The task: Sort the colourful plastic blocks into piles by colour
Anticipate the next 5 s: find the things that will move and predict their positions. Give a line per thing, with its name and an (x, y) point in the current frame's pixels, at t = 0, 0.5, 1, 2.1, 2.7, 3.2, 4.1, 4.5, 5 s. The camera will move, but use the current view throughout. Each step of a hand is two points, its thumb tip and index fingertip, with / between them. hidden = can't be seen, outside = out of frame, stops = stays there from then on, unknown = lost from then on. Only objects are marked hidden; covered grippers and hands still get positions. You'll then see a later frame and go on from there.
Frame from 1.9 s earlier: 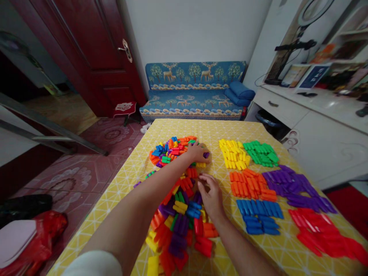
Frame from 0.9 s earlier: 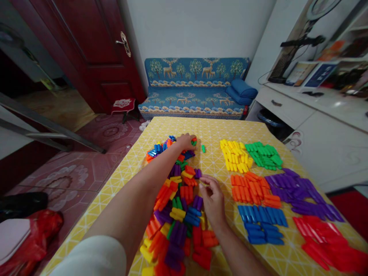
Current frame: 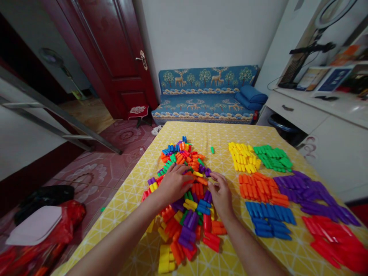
pile of mixed-colour plastic blocks: (183, 202) (181, 199) (179, 186) (177, 186) stops
purple plastic block: hidden hidden hidden hidden hidden (212, 179) (211, 180) (277, 172) (319, 184)
left hand: (193, 185)/(196, 181) (192, 177)/(195, 168) (221, 252)/(221, 204) (202, 184)/(202, 183) (205, 186)/(208, 183) (205, 176)/(208, 176) (208, 182)/(213, 179) (202, 182)/(208, 175) (204, 179)/(206, 168)
right hand: (211, 181)/(210, 174) (213, 180)/(213, 172) (221, 177)/(218, 172) (219, 178)/(217, 173) (218, 178)/(214, 174) (211, 182)/(212, 177) (209, 184)/(210, 174) (270, 172)/(276, 167) (316, 177)/(317, 183)

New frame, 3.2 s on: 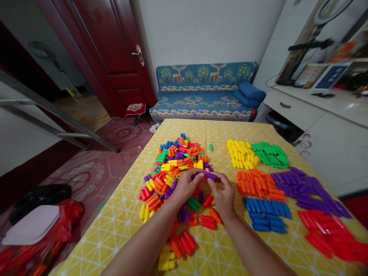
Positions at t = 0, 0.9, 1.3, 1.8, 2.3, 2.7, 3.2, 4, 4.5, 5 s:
pile of mixed-colour plastic blocks: (174, 182) (174, 182) (174, 182) (174, 182) (174, 182) (174, 182) (174, 182) (179, 182) (178, 169) (178, 169)
purple plastic block: (210, 176) (210, 177) (275, 168) (315, 180) hidden hidden hidden hidden hidden hidden
purple plastic block: hidden hidden (197, 177) (198, 174) (206, 181) (271, 175) hidden hidden hidden hidden
red two-peg plastic block: (187, 242) (187, 242) (187, 242) (187, 242) (187, 242) (187, 242) (187, 242) (196, 232) (195, 229) (195, 229)
left hand: (203, 173)/(207, 173) (207, 179)/(211, 176) (201, 180)/(207, 172) (203, 176)/(205, 166) (208, 182)/(206, 185) (206, 179)/(195, 189) (206, 180)/(196, 190) (184, 242)/(192, 199) (191, 190)/(195, 166) (191, 179)/(193, 168)
right hand: (210, 179)/(210, 175) (208, 181)/(209, 171) (268, 169)/(274, 163) (312, 173)/(312, 178) (214, 186)/(213, 176) (270, 177)/(272, 174) (316, 187)/(313, 187) (201, 212)/(201, 187) (201, 181)/(201, 168) (203, 185)/(199, 173)

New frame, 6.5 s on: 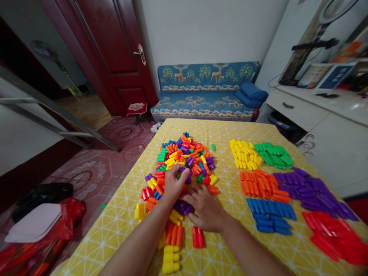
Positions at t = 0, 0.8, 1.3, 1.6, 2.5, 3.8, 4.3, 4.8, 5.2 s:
purple plastic block: hidden hidden hidden hidden (198, 176) (235, 169) hidden hidden hidden
purple plastic block: (184, 207) (188, 202) (192, 200) (202, 186) (210, 186) (198, 197) (198, 197) (198, 197) (204, 185)
purple plastic block: (185, 173) (181, 172) (184, 175) (188, 177) (190, 184) (191, 177) (193, 179) (185, 175) (185, 175)
left hand: (188, 169)/(188, 172) (183, 171)/(186, 170) (188, 172)/(187, 171) (192, 177)/(191, 173) (197, 176)/(200, 168) (196, 176)/(197, 166) (203, 180)/(199, 174) (193, 172)/(191, 170) (193, 173)/(192, 171)
right hand: (189, 213)/(181, 200) (190, 200)/(186, 198) (187, 206)/(189, 195) (199, 189)/(199, 181) (203, 182)/(202, 178) (239, 172)/(241, 168) unknown

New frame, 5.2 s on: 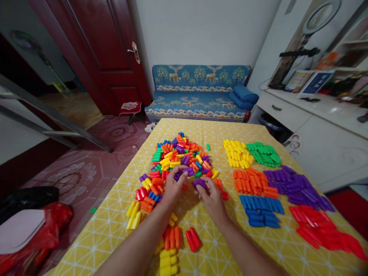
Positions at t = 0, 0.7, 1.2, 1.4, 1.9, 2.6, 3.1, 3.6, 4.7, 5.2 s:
purple plastic block: (200, 184) (200, 185) (205, 186) (203, 187) (273, 182) (310, 193) hidden hidden hidden hidden
purple plastic block: (181, 174) (184, 179) (188, 181) (187, 181) (188, 180) (187, 178) (188, 177) (193, 190) (198, 179) (220, 175)
left hand: (189, 172)/(188, 170) (197, 180)/(193, 179) (200, 182)/(197, 180) (201, 183)/(196, 180) (201, 183)/(196, 180) (197, 179)/(194, 177) (195, 178)/(196, 170) (205, 193)/(205, 174) (199, 182)/(196, 165) (202, 187)/(199, 181)
right hand: (198, 185)/(198, 180) (198, 189)/(200, 183) (200, 190)/(201, 180) (198, 191)/(200, 178) (266, 185)/(273, 173) (307, 186)/(312, 191) (232, 183)/(228, 178) (204, 194)/(195, 187) (217, 185)/(214, 178) (224, 178)/(224, 172)

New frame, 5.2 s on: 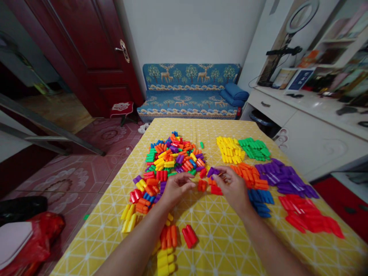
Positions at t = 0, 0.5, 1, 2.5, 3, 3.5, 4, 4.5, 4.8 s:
pile of mixed-colour plastic blocks: (168, 166) (168, 166) (168, 166) (174, 172) (179, 161) stops
purple plastic block: (213, 172) (289, 169) hidden hidden hidden hidden hidden hidden hidden
yellow plastic block: hidden hidden hidden hidden hidden (183, 170) (189, 174) stops
left hand: (196, 184)/(194, 178) (195, 181)/(193, 178) (175, 167)/(184, 166) (153, 216)/(147, 189) (184, 174)/(188, 160) (186, 173)/(188, 164) (190, 177)/(191, 166) (189, 174)/(195, 167) (189, 173)/(196, 167)
right hand: (217, 174)/(217, 168) (288, 169)/(285, 167) (209, 180)/(209, 168) (194, 183)/(199, 167) (191, 189)/(194, 169) (194, 187)/(194, 175) (199, 183)/(198, 171) (197, 185)/(197, 177) (197, 185)/(196, 178)

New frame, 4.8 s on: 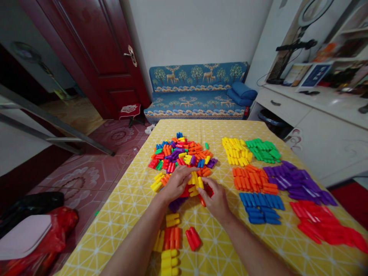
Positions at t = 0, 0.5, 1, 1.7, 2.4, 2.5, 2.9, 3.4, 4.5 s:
yellow plastic block: (193, 179) (194, 176) (196, 180) (170, 158) hidden hidden hidden hidden hidden
yellow plastic block: (200, 182) (203, 181) (208, 183) (210, 184) (193, 168) (193, 168) hidden hidden hidden
yellow two-peg plastic block: (194, 191) (194, 191) (194, 191) (194, 191) (194, 191) (193, 190) (199, 180) (247, 152) hidden
left hand: (193, 175)/(200, 169) (193, 174)/(197, 165) (202, 185)/(199, 176) (178, 164)/(177, 159) (181, 167)/(183, 160) (183, 168)/(185, 163) (186, 172)/(189, 170) (184, 170)/(187, 170) (184, 170)/(188, 170)
right hand: (200, 187)/(200, 180) (205, 187)/(204, 178) (208, 187)/(206, 180) (213, 181)/(208, 180) (199, 187)/(200, 172) (193, 197)/(192, 184) (204, 183)/(203, 179) (249, 151)/(250, 151) (204, 192)/(196, 178)

